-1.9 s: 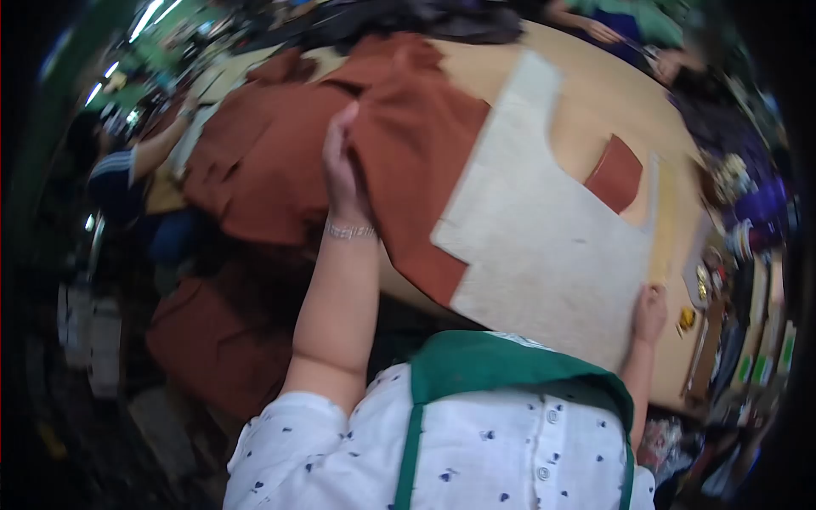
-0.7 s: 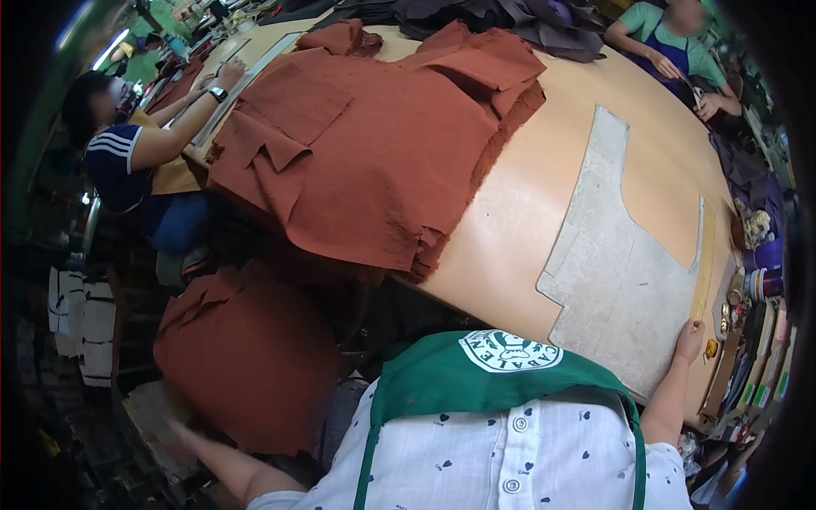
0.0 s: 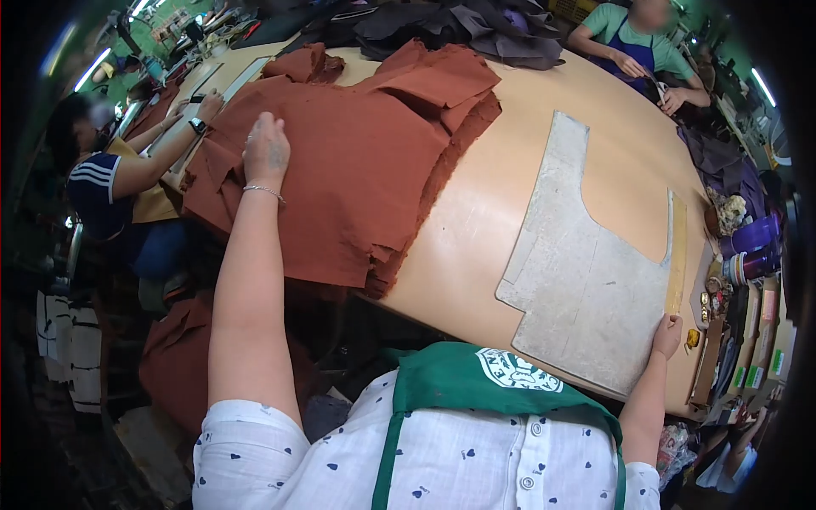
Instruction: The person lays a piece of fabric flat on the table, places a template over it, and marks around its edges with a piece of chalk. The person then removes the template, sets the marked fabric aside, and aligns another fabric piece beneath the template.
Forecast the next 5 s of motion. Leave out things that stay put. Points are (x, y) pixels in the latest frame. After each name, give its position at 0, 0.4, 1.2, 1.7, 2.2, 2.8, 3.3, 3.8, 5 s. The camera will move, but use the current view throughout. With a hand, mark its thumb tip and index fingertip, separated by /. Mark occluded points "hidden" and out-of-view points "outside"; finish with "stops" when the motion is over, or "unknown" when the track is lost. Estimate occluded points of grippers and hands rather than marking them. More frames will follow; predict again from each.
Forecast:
rust-brown fabric piece: (344, 166) (320, 128) (640, 301) (677, 353) (674, 284) (631, 251) (714, 288) (726, 125) (622, 299)
grey U-shaped cardboard template: (593, 283) (656, 319) stops
left hand: (282, 121)/(274, 123) (550, 110)/(538, 100) (613, 348)/(636, 294) (599, 362)/(614, 321) (577, 277)/(580, 272) (536, 243)/(516, 231) (556, 162)/(572, 156) outside (500, 317)/(489, 256)
right hand: (669, 314)/(671, 319) (646, 278)/(659, 273) (729, 369)/(736, 337) (742, 379)/(750, 364) (749, 251)/(743, 242) (658, 267)/(662, 266) (742, 305)/(736, 303) unknown

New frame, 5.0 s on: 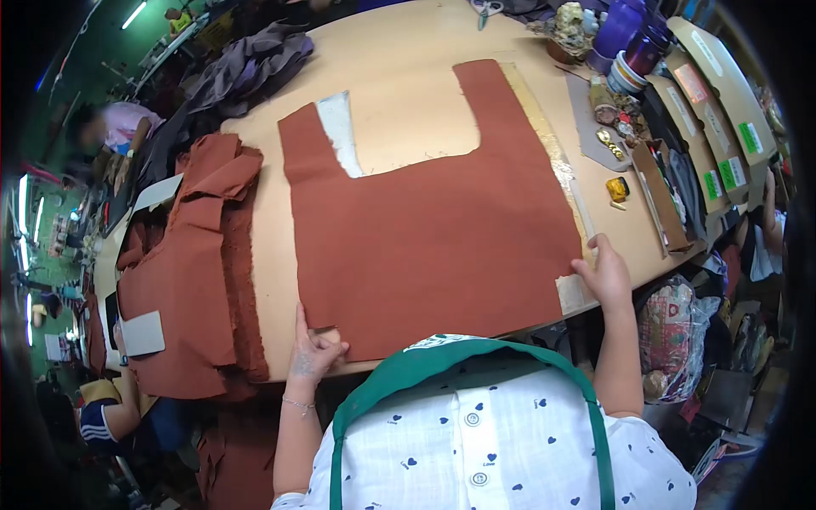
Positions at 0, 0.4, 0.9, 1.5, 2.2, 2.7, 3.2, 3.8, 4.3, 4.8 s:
rust-brown fabric piece: (433, 249) (428, 240) (430, 241) (426, 238) (440, 220) (407, 225) (401, 219) (458, 217) (430, 206) (407, 201)
grey U-shaped cardboard template: (338, 134) (338, 134) (338, 134) (556, 157) (601, 138) (640, 126) (669, 139) (666, 143) (666, 134) (642, 128)
left hand: (338, 342)/(295, 302) (336, 200)/(314, 186) (333, 144)/(311, 131) (363, 276)/(337, 249) (363, 271)/(330, 242) (353, 247)/(326, 209) (467, 314)/(458, 264) (474, 79)/(466, 77) (463, 49)/(436, 28) (424, 256)/(406, 211)
right hand: (577, 255)/(592, 248) (503, 198)/(515, 182) (506, 196)/(515, 180) (577, 184)/(582, 201) (691, 162)/(672, 152) (726, 177)/(716, 169) (714, 241)/(704, 238) (703, 305)/(705, 288) (714, 296)/(718, 280) (723, 280)/(724, 263)

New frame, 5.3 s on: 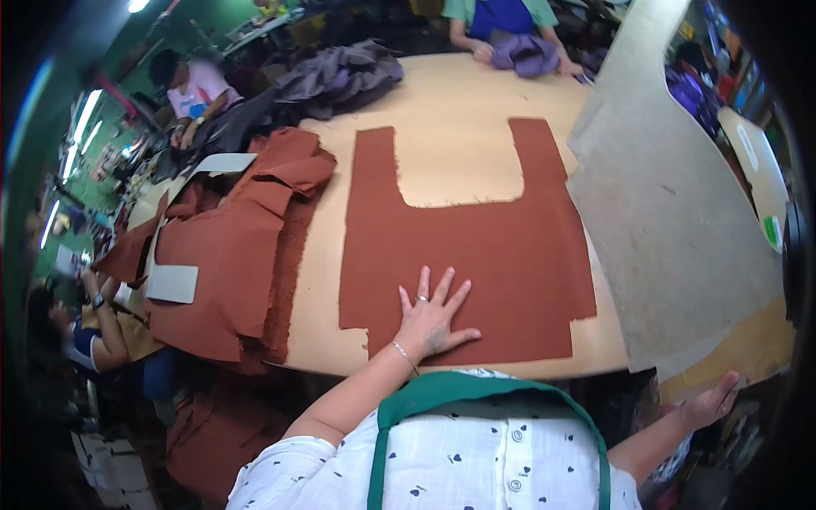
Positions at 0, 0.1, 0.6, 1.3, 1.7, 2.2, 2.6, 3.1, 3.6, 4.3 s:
rust-brown fabric piece: (469, 264) (470, 268) (475, 200) stops
grey U-shaped cardboard template: (676, 223) (674, 234) (637, 256) (463, 273) (464, 271) (466, 268) (471, 273) (469, 271) (459, 275) (463, 276)
right hand: (738, 380)/(744, 364) (740, 390)/(748, 374) (742, 398)/(741, 371) (582, 250)/(592, 261) (580, 244)/(594, 263) (582, 241)/(597, 260) (600, 276)/(611, 273) (590, 334)/(603, 315) stops

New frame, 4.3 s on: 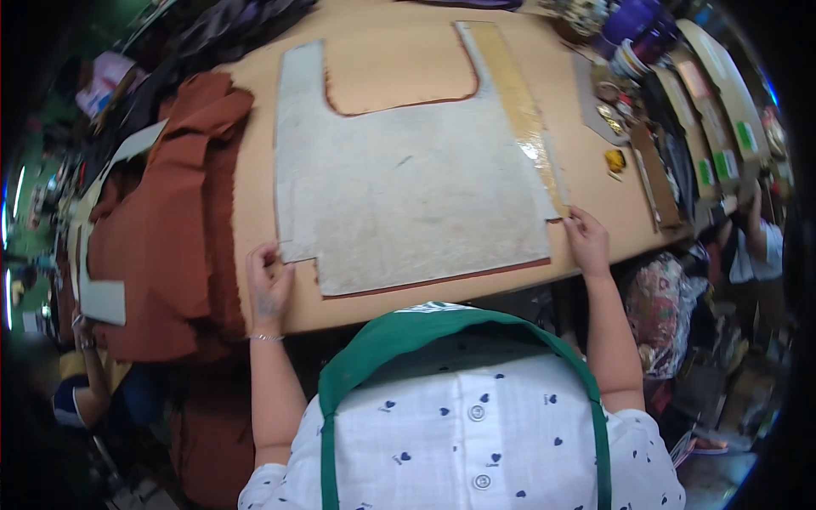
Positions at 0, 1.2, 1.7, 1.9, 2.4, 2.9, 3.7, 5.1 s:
grey U-shaped cardboard template: (414, 178) (426, 153) (426, 154) (428, 155) (424, 154) (425, 155) (418, 174) (413, 177)
left hand: (290, 267)/(275, 247) (306, 193)/(291, 189) (313, 198)/(292, 177) (313, 198)/(290, 177) (312, 213)/(284, 214) (317, 212)/(292, 207) (305, 240)/(280, 237) (298, 266)/(281, 253)
right hand: (566, 221)/(571, 208) (557, 153)/(566, 155) (558, 158)/(567, 156) (560, 162)/(568, 161) (561, 159)/(572, 159) (561, 158)/(574, 161) (557, 170)/(569, 180) (562, 203)/(572, 189)

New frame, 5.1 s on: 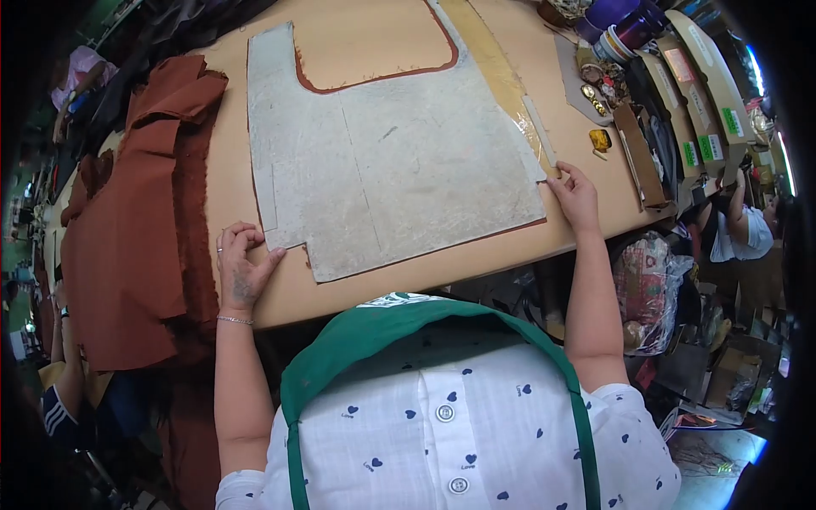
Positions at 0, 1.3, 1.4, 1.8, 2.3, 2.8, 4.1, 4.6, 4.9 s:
small white chalk piece: hidden (466, 228) (440, 236) (412, 237) (370, 234) (355, 255) (397, 259) (478, 237) (512, 228)
left hand: (277, 252)/(259, 239) (326, 243)/(314, 211) (329, 247)/(321, 213) (337, 246)/(337, 234) (361, 238)/(366, 243) (344, 252)/(347, 250) (389, 249)/(380, 205) (422, 236)/(415, 193) (453, 236)/(457, 205)
right hand: (550, 181)/(559, 166) (472, 226)/(470, 205) (448, 235)/(441, 218) (420, 237)/(416, 225) (375, 249)/(374, 237) (359, 259)/(361, 258) (411, 259)/(417, 258) (487, 237)/(494, 239) (523, 226)/(528, 227)

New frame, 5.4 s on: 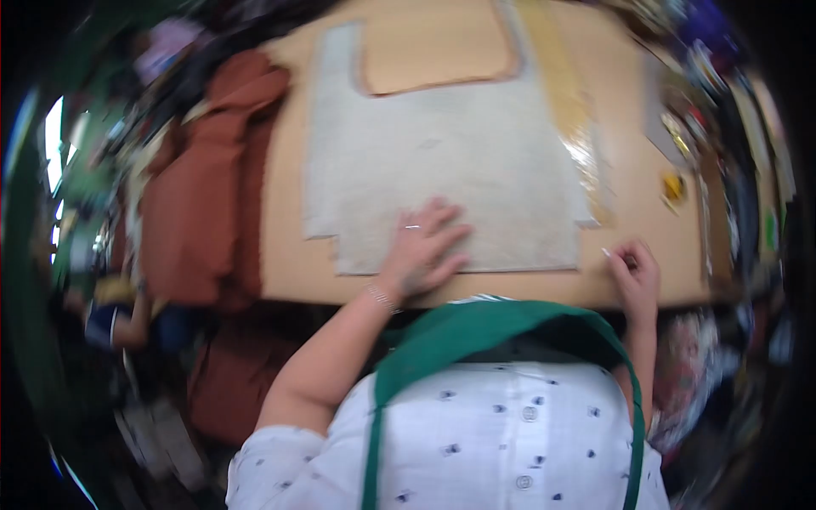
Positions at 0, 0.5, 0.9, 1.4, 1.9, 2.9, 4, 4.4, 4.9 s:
grey U-shaped cardboard template: (440, 163) (440, 163) (440, 163) (440, 163) (440, 163) (440, 163) (404, 150) (407, 152) (410, 147)
small white chalk piece: (607, 254) (438, 203) (309, 212) hidden hidden hidden (354, 33) (362, 29) (366, 22)
left hand: (460, 256)/(464, 225) (329, 258)/(324, 240) (321, 267)/(316, 246) (320, 261)/(314, 238) (319, 254)/(314, 234) (319, 249)/(316, 229) (300, 48)/(305, 50) (310, 53)/(304, 46) (305, 55)/(300, 42)
right hand: (613, 257)/(616, 260) (440, 207)/(442, 202) (310, 211)/(314, 208) (298, 221)/(304, 213) (298, 183)/(303, 176) (316, 37)/(323, 31) (358, 25)/(358, 32) (365, 23)/(363, 29) (368, 17)/(367, 21)

